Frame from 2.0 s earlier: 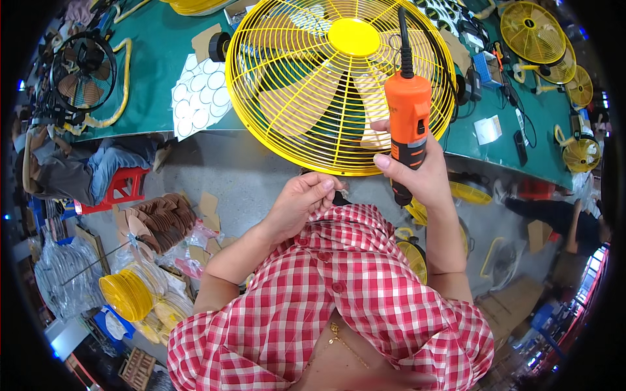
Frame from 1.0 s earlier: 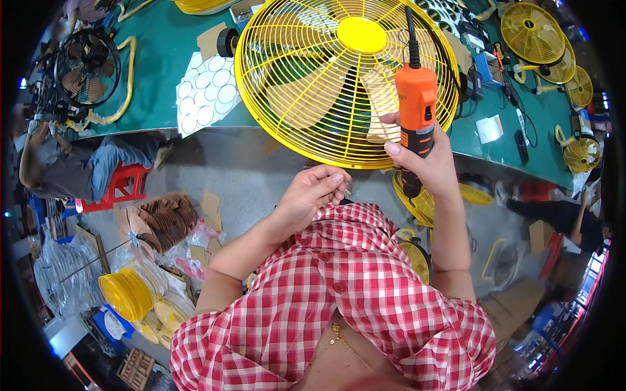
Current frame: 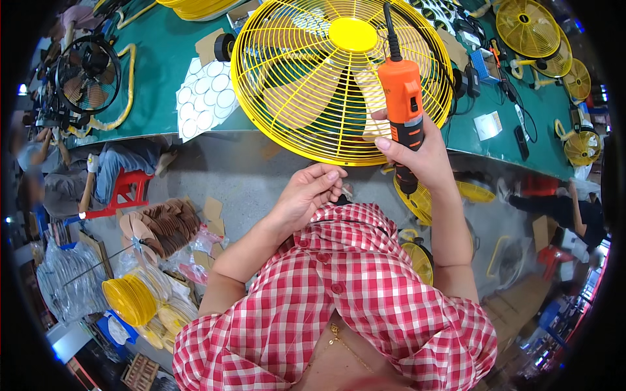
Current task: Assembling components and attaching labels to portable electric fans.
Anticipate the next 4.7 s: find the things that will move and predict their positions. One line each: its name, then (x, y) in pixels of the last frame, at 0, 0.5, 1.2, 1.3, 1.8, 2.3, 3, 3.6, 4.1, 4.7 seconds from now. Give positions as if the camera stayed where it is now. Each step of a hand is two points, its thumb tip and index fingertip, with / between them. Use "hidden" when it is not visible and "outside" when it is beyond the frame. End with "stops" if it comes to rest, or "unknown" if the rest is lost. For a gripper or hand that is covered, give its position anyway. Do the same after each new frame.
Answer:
orange electric screwdriver: (403, 117) (478, 179) (459, 191) (459, 197) (423, 219) (407, 193) (507, 153) (536, 154) (542, 99) (494, 34)
yellow portable fan: (341, 72) (334, 75) (334, 75) (334, 75) (334, 75) (329, 76) (340, 69) (345, 61) (353, 49) (357, 35)
left hand: (334, 174)/(343, 174) (340, 188)/(349, 184) (348, 192)/(356, 190) (348, 185)/(357, 187) (353, 173)/(363, 184) (349, 171)/(352, 171) (332, 183)/(347, 184) (369, 173)/(367, 170) (340, 103)/(355, 108) (224, 10)/(232, 9)
right hand: (381, 142)/(388, 114) (487, 202)/(494, 117) (468, 233)/(488, 154) (457, 243)/(484, 163) (386, 252)/(421, 188) (356, 218)/(374, 160) (521, 188)/(521, 101) (537, 153)/(537, 122) (530, 92)/(530, 83) (485, 30)/(477, 23)

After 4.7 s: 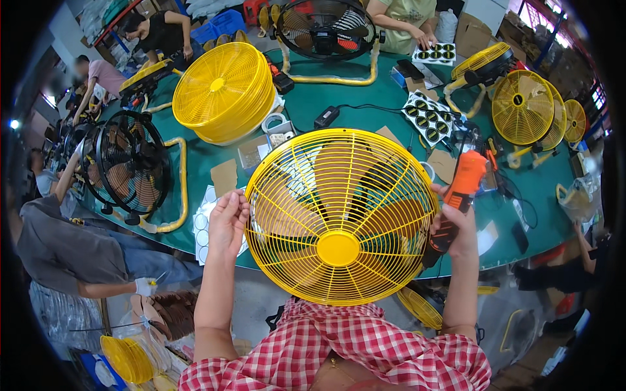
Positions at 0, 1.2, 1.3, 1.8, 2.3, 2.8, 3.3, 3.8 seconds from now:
orange electric screwdriver: (456, 203) (438, 249) (429, 255) (415, 237) (419, 195) (404, 147) (385, 146) (385, 129)
small dark screw: hidden (329, 231) (326, 231) (323, 228) (345, 154) hidden hidden hidden
left hand: (237, 195)/(243, 193) (312, 222)/(321, 213) (311, 223)/(321, 214) (311, 222)/(324, 222) (334, 155)/(341, 149) (339, 131)/(348, 129) (337, 166)/(348, 132) (338, 163)/(346, 134)
right hand: (445, 207)/(444, 191) (459, 283)/(497, 180) (445, 290)/(489, 182) (436, 276)/(464, 177) (409, 215)/(461, 145) (372, 147)/(416, 102) (353, 159)/(396, 108) (348, 128)/(372, 93)

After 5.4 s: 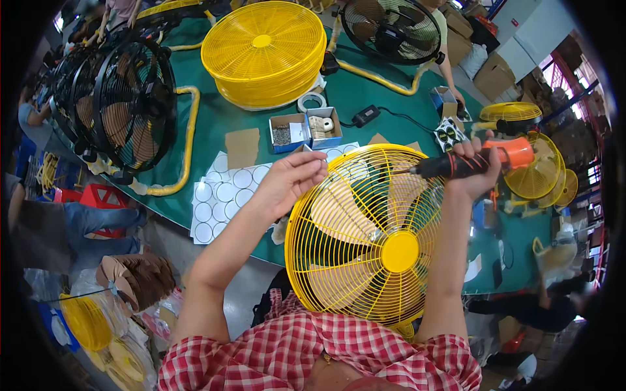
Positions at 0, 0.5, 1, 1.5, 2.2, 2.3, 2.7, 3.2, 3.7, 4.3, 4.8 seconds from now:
orange electric screwdriver: (474, 159) (454, 156) (445, 129) (413, 114) (396, 106) (401, 105) (398, 114) (403, 107) (407, 99) (408, 99) (399, 118)
small dark screw: hidden (341, 184) (350, 153) hidden hidden hidden hidden hidden hidden hidden hidden
left hand: (315, 162)/(321, 156) (329, 184)/(341, 184) (342, 157)/(344, 155) (340, 158)/(342, 154) (319, 140)/(326, 148) (321, 141)/(327, 150) (327, 147)/(333, 151) (329, 145)/(333, 144) (341, 157)/(344, 151) (344, 156)/(349, 149) (322, 144)/(328, 147)
right hand: (495, 151)/(488, 136) (476, 158)/(471, 102) (433, 128)/(442, 86) (377, 119)/(391, 89) (351, 130)/(357, 94) (352, 129)/(358, 95) (349, 135)/(355, 103) (357, 124)/(370, 92) (375, 108)/(385, 81) (368, 113)/(380, 83) (350, 135)/(357, 102)

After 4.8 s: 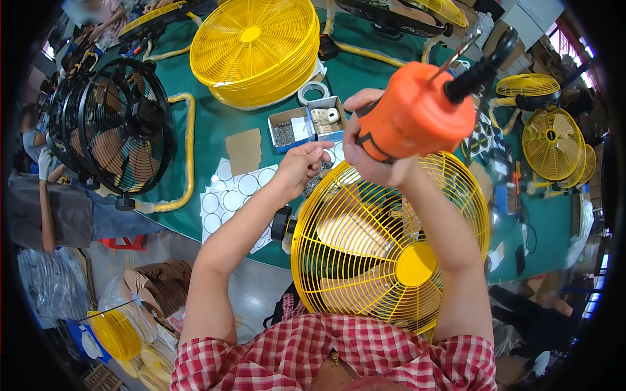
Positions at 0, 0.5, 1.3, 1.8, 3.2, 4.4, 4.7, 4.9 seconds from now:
orange electric screwdriver: (409, 119) (415, 115) (397, 269) (352, 248) (300, 243) (301, 360) (304, 333) (302, 315)
small dark screw: hidden hidden (292, 241) (292, 254) hidden hidden hidden hidden
small dark screw: hidden hidden hidden hidden hidden (290, 316) (302, 309) hidden
left hand: (323, 146)/(331, 148) (310, 141)/(320, 142) (280, 242)/(292, 239) (281, 252)/(293, 257) (265, 265)/(276, 256) (285, 321)/(290, 312) (301, 312)/(299, 309) (309, 305)/(307, 299)
right hand: (347, 146)/(352, 103) (358, 140)/(363, 100) (402, 291)/(391, 156) (351, 269)/(313, 175) (271, 258)/(251, 245) (311, 370)/(254, 333) (293, 353)/(261, 323) (289, 344)/(266, 317)

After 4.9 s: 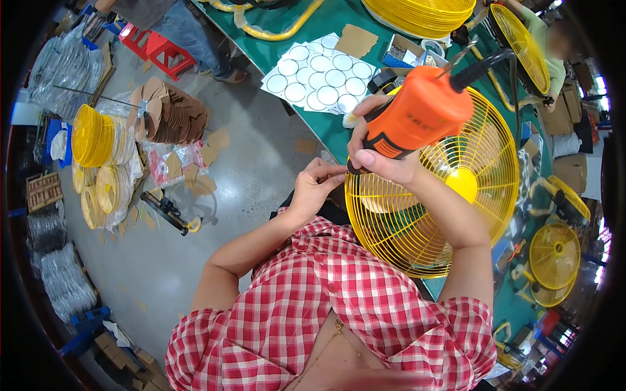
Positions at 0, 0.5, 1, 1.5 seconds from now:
orange electric screwdriver: (411, 119) (372, 136) (290, 210) (550, 263)
left hand: (343, 177)/(345, 170) (347, 193)/(344, 185) (346, 213)/(341, 214) (374, 75)/(373, 77)
right hand: (357, 155)/(359, 109) (332, 175)/(329, 142) (314, 215)/(290, 187) (545, 296)/(580, 256)

